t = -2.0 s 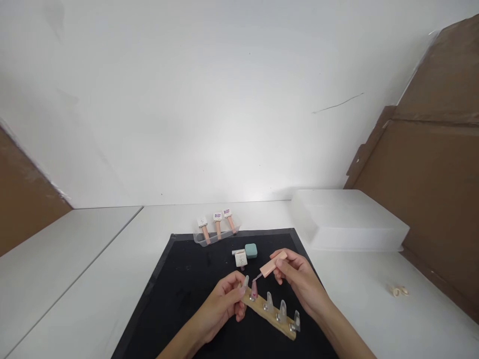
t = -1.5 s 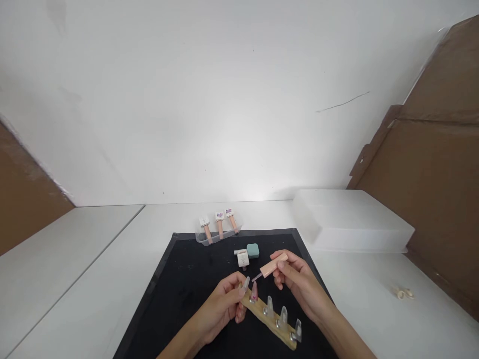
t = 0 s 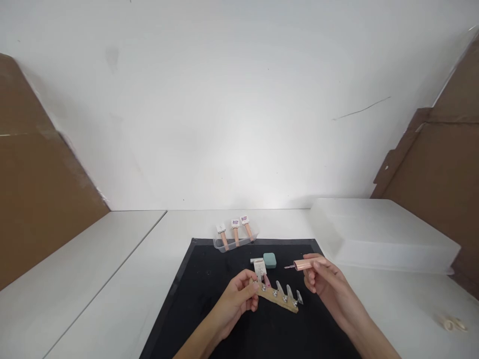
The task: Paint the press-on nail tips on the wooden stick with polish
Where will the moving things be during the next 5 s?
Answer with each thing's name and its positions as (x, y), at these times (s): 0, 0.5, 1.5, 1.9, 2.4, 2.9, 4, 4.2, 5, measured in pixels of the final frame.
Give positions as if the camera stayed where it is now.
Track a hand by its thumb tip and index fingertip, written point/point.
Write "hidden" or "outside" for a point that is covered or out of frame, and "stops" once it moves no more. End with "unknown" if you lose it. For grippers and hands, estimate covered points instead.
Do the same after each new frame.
wooden stick with press-on nail tips: (275, 297) (272, 292) (277, 311) (275, 316) (272, 318) (270, 319) (269, 319) (268, 319) (272, 312)
nail polish brush with peach handle: (305, 264) (308, 264) (306, 265) (305, 265) (304, 265) (304, 265) (303, 266) (303, 266) (293, 283)
left hand: (261, 281)/(257, 283) (254, 277)/(252, 280) (255, 284)/(253, 290) (253, 291)/(253, 291) (254, 295)/(253, 294) (253, 292)/(252, 292) (250, 289)/(251, 291) (251, 288)/(251, 289) (259, 283)/(256, 287)

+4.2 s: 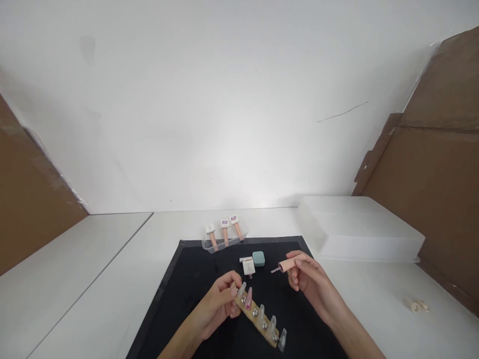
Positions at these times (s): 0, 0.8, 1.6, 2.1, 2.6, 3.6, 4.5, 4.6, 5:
wooden stick with press-on nail tips: (255, 317) (259, 311) (264, 327) (265, 331) (263, 328) (252, 327) (249, 325) stops
nail polish brush with peach handle: (289, 263) (279, 281) (275, 287) (276, 288) (277, 281) (273, 285) (268, 287) (268, 287) (270, 284)
left hand: (238, 288)/(239, 289) (246, 283)/(244, 287) (250, 295)/(249, 296) (253, 297)/(251, 300) (253, 293)/(252, 297) (250, 286)/(249, 296) (248, 282)/(247, 299) (248, 284)/(246, 299) (247, 285)/(243, 297)
right hand: (296, 258)/(288, 258) (281, 276)/(277, 277) (277, 279)/(281, 294) (277, 278)/(283, 294) (281, 270)/(274, 278) (283, 278)/(276, 287) (273, 290)/(268, 293) (273, 291)/(268, 294) (274, 287)/(270, 291)

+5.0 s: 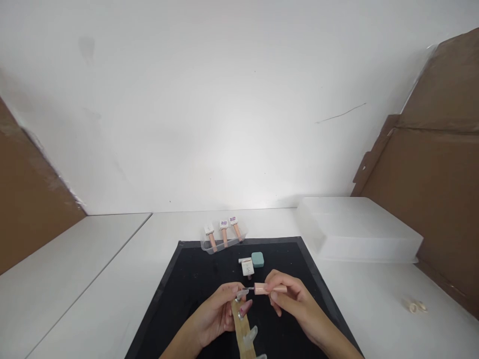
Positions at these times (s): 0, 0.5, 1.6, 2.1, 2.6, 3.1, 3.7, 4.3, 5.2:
wooden stick with press-on nail tips: (242, 331) (242, 331) (242, 331) (261, 319) (263, 305) (267, 316) (268, 321) (268, 326) (266, 331)
nail polish brush with peach handle: (266, 288) (267, 288) (270, 283) (278, 275) (281, 286) (274, 297) (274, 293) (274, 297) (279, 289)
left hand: (243, 289)/(240, 301) (242, 286)/(240, 299) (238, 287)/(238, 299) (243, 293)/(242, 297) (249, 296)/(245, 298) (255, 306)/(252, 305) (256, 311)/(254, 310) (258, 313)/(254, 310) (258, 325)/(253, 317)
right hand: (270, 292)/(266, 295) (270, 290)/(267, 295) (274, 284)/(271, 289) (280, 275)/(277, 273) (281, 278)/(278, 283) (272, 287)/(279, 304) (271, 285)/(276, 300) (271, 288)/(279, 305) (275, 276)/(281, 298)

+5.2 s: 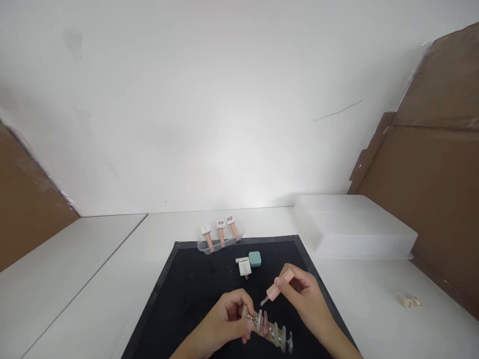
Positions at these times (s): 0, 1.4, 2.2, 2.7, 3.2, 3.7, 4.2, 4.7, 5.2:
wooden stick with press-on nail tips: (265, 331) (266, 331) (267, 330) (267, 328) (265, 332) (254, 336) (250, 334) stops
nail polish brush with peach handle: (278, 287) (281, 288) (277, 303) (278, 305) (278, 290) (274, 284) (272, 290) (270, 288) (275, 284)
left hand: (256, 326)/(251, 317) (256, 329)/(252, 319) (258, 331)/(254, 320) (258, 328)/(254, 317) (255, 316)/(251, 313) (248, 293)/(250, 307) (248, 292)/(252, 309) (247, 289)/(251, 302) (245, 289)/(246, 301)
right hand: (274, 275)/(280, 297) (277, 276)/(282, 298) (271, 289)/(278, 313) (272, 291)/(284, 315) (276, 276)/(280, 299) (280, 269)/(273, 284) (273, 275)/(269, 295) (271, 277)/(276, 301) (278, 272)/(274, 288)

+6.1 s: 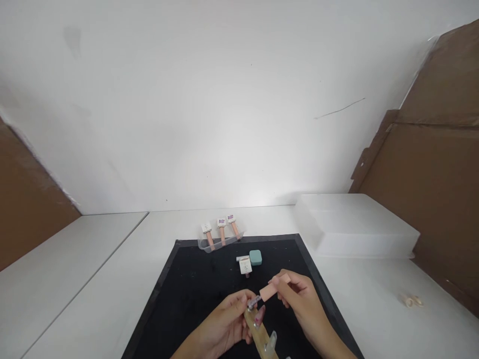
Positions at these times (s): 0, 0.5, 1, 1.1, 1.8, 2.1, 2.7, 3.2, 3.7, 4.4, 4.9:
wooden stick with press-on nail tips: (260, 335) (258, 334) (257, 332) (257, 332) (256, 329) (257, 331) (255, 329) (252, 330) (248, 329) (246, 327) (250, 331)
nail polish brush with peach handle: (272, 289) (277, 281) (277, 280) (277, 280) (276, 276) (275, 272) (274, 285) (269, 290) (273, 287) stops
left hand: (249, 293)/(255, 309) (251, 291)/(251, 306) (249, 290)/(250, 304) (249, 290)/(250, 304) (247, 290)/(250, 298) (246, 290)/(250, 299) (247, 288)/(252, 297) (248, 286)/(252, 298) stops
right hand: (271, 275)/(280, 300) (279, 266)/(287, 293) (279, 264)/(280, 286) (278, 264)/(280, 285) (279, 264)/(271, 274) (282, 263)/(272, 265) (273, 279)/(271, 289) (265, 290)/(262, 288) (272, 284)/(267, 288) (274, 281)/(271, 290) (271, 279)/(271, 288)

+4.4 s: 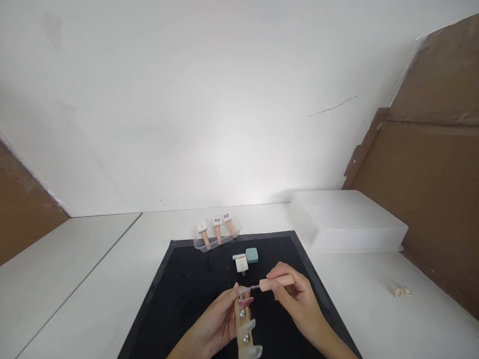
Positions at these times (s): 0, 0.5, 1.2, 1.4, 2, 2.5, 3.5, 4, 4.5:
wooden stick with press-on nail tips: (243, 327) (248, 331) (247, 336) (250, 338) (246, 339) (248, 341) (250, 342) (250, 338) (250, 335)
nail polish brush with peach handle: (272, 283) (271, 284) (277, 282) (269, 288) (272, 293) (275, 286) (273, 284) (270, 287) (268, 290)
left hand: (242, 283)/(244, 297) (242, 284)/(247, 299) (243, 289)/(247, 306) (245, 293)/(249, 307) (244, 294)/(249, 313) (245, 299)/(249, 313) (247, 305)/(249, 316) (245, 293)/(248, 312) (244, 289)/(250, 307)
right hand: (270, 280)/(268, 288) (267, 278)/(267, 286) (271, 272)/(272, 282) (268, 281)/(265, 285) (271, 283)/(268, 289) (273, 273)/(272, 284) (267, 268)/(275, 287) (268, 274)/(271, 289) (267, 281)/(264, 285)

